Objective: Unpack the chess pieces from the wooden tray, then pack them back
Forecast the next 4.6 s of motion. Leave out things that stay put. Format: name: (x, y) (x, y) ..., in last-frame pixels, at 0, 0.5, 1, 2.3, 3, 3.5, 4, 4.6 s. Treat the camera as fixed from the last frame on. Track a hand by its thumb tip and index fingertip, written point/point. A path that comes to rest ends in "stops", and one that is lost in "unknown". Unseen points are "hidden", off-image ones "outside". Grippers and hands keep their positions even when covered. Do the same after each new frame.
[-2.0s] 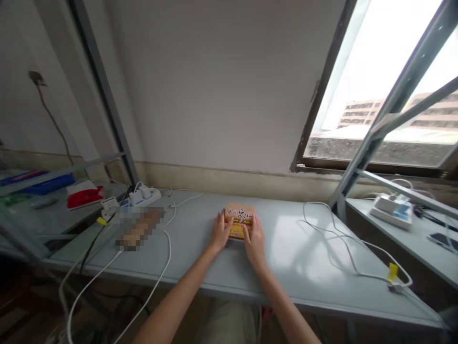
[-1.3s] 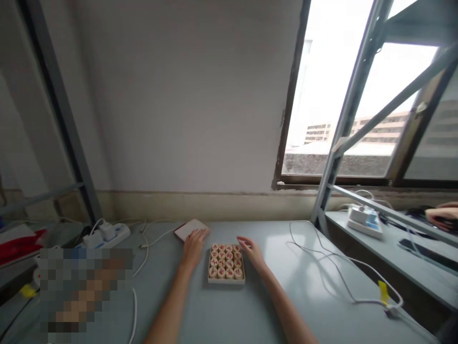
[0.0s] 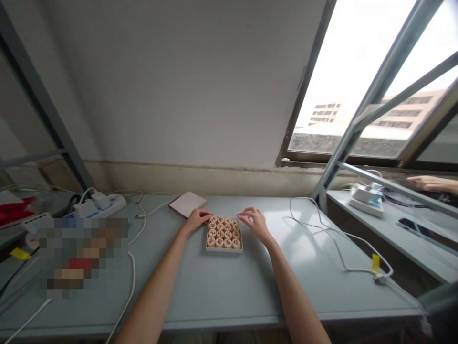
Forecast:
round wooden chess piece: hidden hidden hidden (247, 215) (247, 215) (247, 215) (253, 212) (261, 207)
round wooden chess piece: (235, 222) (243, 221) (244, 221) hidden (247, 219) (247, 220) (254, 216) (263, 211)
round wooden chess piece: hidden hidden hidden (239, 229) (268, 218) stops
round wooden chess piece: hidden hidden hidden (237, 242) (250, 236) hidden hidden (269, 222)
right hand: (240, 215)/(239, 216) (241, 222)/(242, 221) (242, 222)/(242, 224) (239, 236)/(239, 232) (250, 235)/(254, 235) (247, 224)/(247, 213) (252, 219)/(245, 210) (230, 224)/(224, 216)

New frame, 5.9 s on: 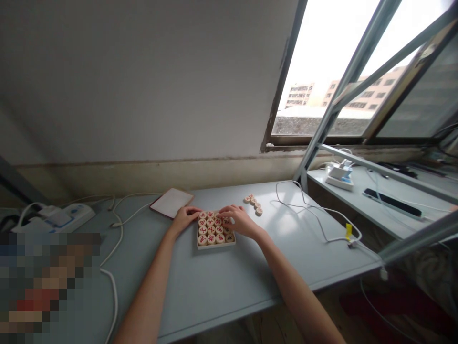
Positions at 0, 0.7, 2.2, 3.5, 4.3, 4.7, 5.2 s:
round wooden chess piece: (220, 219) (250, 203) hidden hidden hidden hidden hidden
round wooden chess piece: hidden hidden hidden (245, 204) (254, 215) stops
round wooden chess piece: hidden hidden hidden hidden (212, 215) (244, 200) (243, 201)
right hand: (223, 225)/(217, 217) (246, 203)/(246, 198) (237, 223)/(232, 214) (244, 214)/(240, 210) (214, 219)/(211, 213) (243, 200)/(243, 198) (214, 225)/(211, 217)

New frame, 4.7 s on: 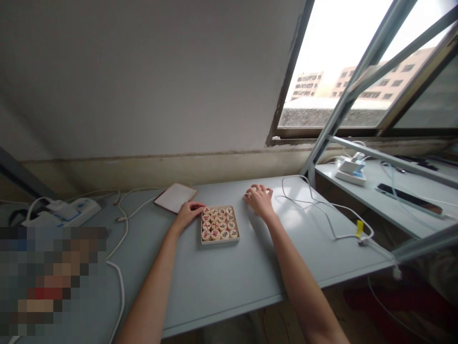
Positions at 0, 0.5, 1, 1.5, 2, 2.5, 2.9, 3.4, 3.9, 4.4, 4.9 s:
round wooden chess piece: hidden (215, 214) (249, 201) (249, 202) hidden hidden hidden hidden hidden hidden hidden
round wooden chess piece: hidden hidden hidden (217, 222) (235, 214) (252, 207) hidden hidden hidden hidden hidden
round wooden chess piece: hidden hidden hidden (215, 235) (215, 235) (216, 231) (255, 214) (255, 212) stops
round wooden chess piece: hidden hidden hidden hidden hidden hidden hidden hidden (208, 211) (245, 196) (241, 196)
right hand: (247, 195)/(247, 193) (218, 221)/(215, 213) (249, 200)/(246, 198) (221, 227)/(217, 218) (243, 209)/(240, 203) (221, 236)/(216, 227) (256, 218)/(254, 212) (245, 212)/(243, 208) (210, 215)/(208, 209) (241, 197)/(240, 195) (211, 226)/(206, 219)

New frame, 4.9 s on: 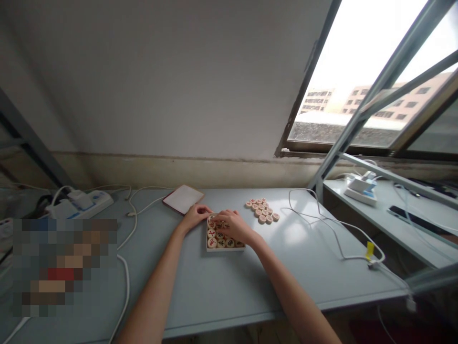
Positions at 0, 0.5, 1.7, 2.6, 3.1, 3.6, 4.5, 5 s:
square wooden tray: (225, 233) (225, 233) (225, 233) (225, 233) (225, 233) (225, 233) (222, 229) (218, 226)
round wooden chess piece: (211, 233) (211, 233) (215, 222) hidden hidden hidden hidden hidden
round wooden chess piece: (212, 243) (212, 243) (212, 243) (222, 235) (236, 220) (255, 215) hidden hidden
round wooden chess piece: hidden hidden hidden hidden hidden (234, 218) (238, 209) hidden
left hand: (212, 215)/(213, 215) (211, 215)/(213, 215) (212, 214)/(213, 215) (213, 215)/(215, 214) (212, 215)/(214, 215) (212, 215)/(213, 214) (208, 211)/(211, 210) (204, 209)/(207, 208)
right hand: (217, 231)/(212, 223) (228, 219)/(226, 210) (215, 239)/(209, 228) (228, 235)/(221, 224) (236, 229)/(233, 221) (251, 218)/(251, 215) (238, 207)/(240, 207) (226, 220)/(228, 216)

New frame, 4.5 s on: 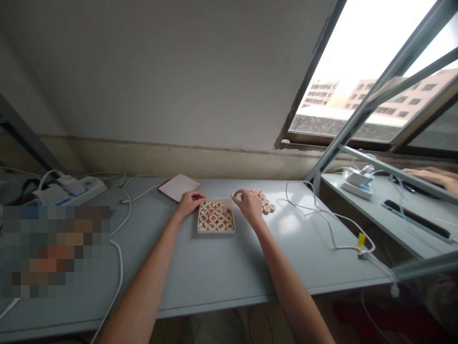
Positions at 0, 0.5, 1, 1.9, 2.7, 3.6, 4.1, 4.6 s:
round wooden chess piece: hidden hidden hidden (226, 208) (233, 200) hidden hidden hidden
round wooden chess piece: hidden hidden hidden hidden (226, 220) (226, 220) (224, 217) (228, 206)
right hand: (233, 196)/(236, 196) (221, 208)/(223, 205) (222, 206)/(225, 205) (226, 210)/(225, 204) (232, 201)/(235, 198) (244, 203)/(242, 201) (221, 215)/(222, 213) (223, 210)/(226, 206)

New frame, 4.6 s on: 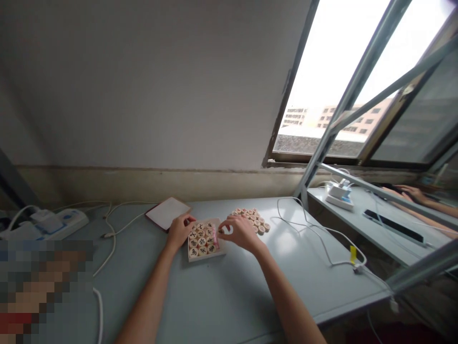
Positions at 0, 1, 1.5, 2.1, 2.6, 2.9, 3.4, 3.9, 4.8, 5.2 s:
square wooden tray: (205, 241) (200, 257) (201, 255) stops
round wooden chess piece: hidden (207, 239) (220, 224) hidden hidden hidden hidden hidden hidden hidden
round wooden chess piece: hidden hidden hidden hidden (209, 241) (228, 221) hidden hidden hidden hidden
round wooden chess piece: hidden hidden hidden hidden (202, 265) (202, 265) (202, 265) (206, 261) (239, 228) (238, 224)
right hand: (220, 235)/(222, 230) (213, 245)/(209, 238) (219, 226)/(220, 222) (207, 251)/(205, 241) (212, 242)/(208, 235) (229, 224)/(227, 220) (214, 254)/(211, 246) (205, 261)/(202, 249) (240, 228)/(235, 225) (239, 226)/(237, 228)

